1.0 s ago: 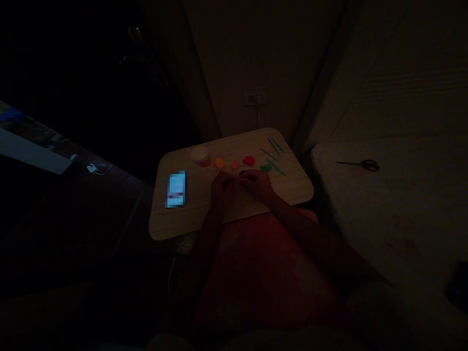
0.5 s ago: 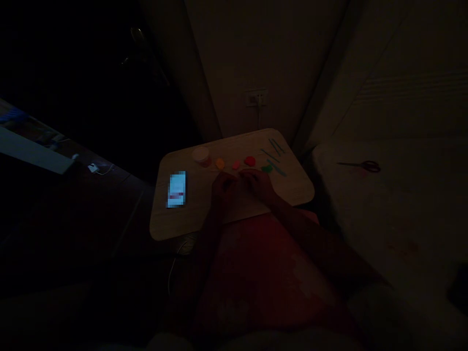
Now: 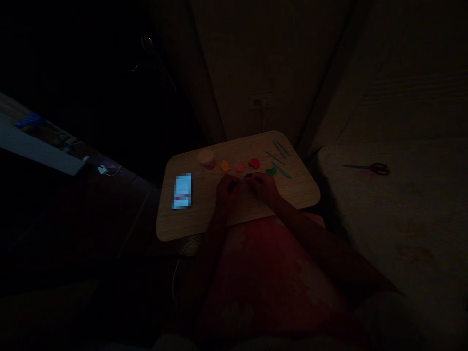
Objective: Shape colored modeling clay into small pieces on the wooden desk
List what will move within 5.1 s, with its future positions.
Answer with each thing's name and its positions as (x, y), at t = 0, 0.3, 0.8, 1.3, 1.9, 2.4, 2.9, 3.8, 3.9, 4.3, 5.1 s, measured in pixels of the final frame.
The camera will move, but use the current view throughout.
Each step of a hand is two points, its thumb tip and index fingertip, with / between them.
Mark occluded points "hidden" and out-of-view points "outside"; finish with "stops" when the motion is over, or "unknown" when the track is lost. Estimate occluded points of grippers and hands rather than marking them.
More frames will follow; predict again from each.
right hand: (246, 179)/(247, 185) (249, 177)/(243, 178) (246, 180)/(246, 182) (251, 175)/(245, 176) (244, 182)/(247, 182) (244, 179)/(245, 191) (248, 176)/(246, 188) (247, 181)/(246, 175) (246, 182)/(247, 177) stops

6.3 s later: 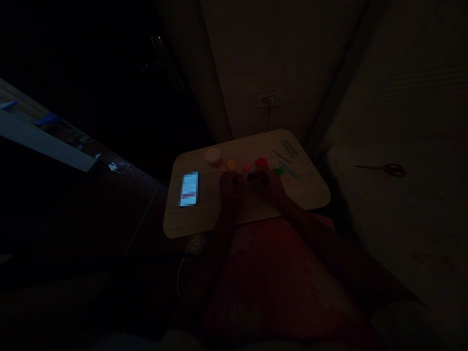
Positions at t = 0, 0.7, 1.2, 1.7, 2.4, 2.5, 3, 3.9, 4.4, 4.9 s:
left hand: (241, 179)/(242, 178) (243, 182)/(244, 178) (247, 180)/(251, 185) (251, 182)/(254, 189) (250, 187)/(251, 196) (249, 187)/(250, 196) (246, 182)/(246, 188) (245, 179)/(243, 187) (246, 183)/(246, 181) (245, 183)/(246, 182)
right hand: (256, 180)/(254, 175) (259, 179)/(252, 175) (254, 187)/(246, 177) (251, 190)/(249, 186) (252, 194)/(251, 195) (254, 191)/(252, 192) (254, 188)/(248, 188) (255, 182)/(254, 184) (257, 181)/(257, 182) (261, 177)/(257, 176)

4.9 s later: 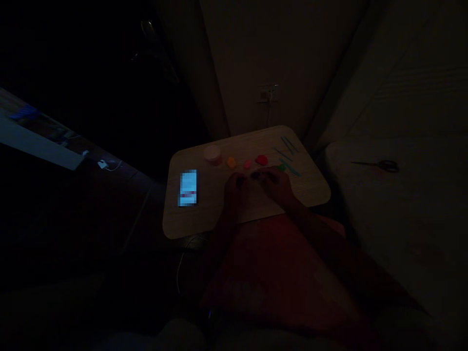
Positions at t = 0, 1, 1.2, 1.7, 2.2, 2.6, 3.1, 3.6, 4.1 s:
right hand: (262, 174)/(257, 174) (261, 173)/(262, 183) (258, 178)/(257, 177) (260, 176)/(254, 177) (256, 179)/(257, 179) (258, 175)/(260, 185) (261, 172)/(263, 180) (257, 178)/(252, 179) (256, 179)/(264, 182)

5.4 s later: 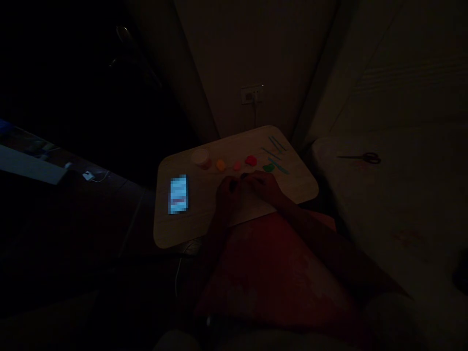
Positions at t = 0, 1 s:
right hand: (247, 179)/(243, 183) (251, 174)/(253, 179)

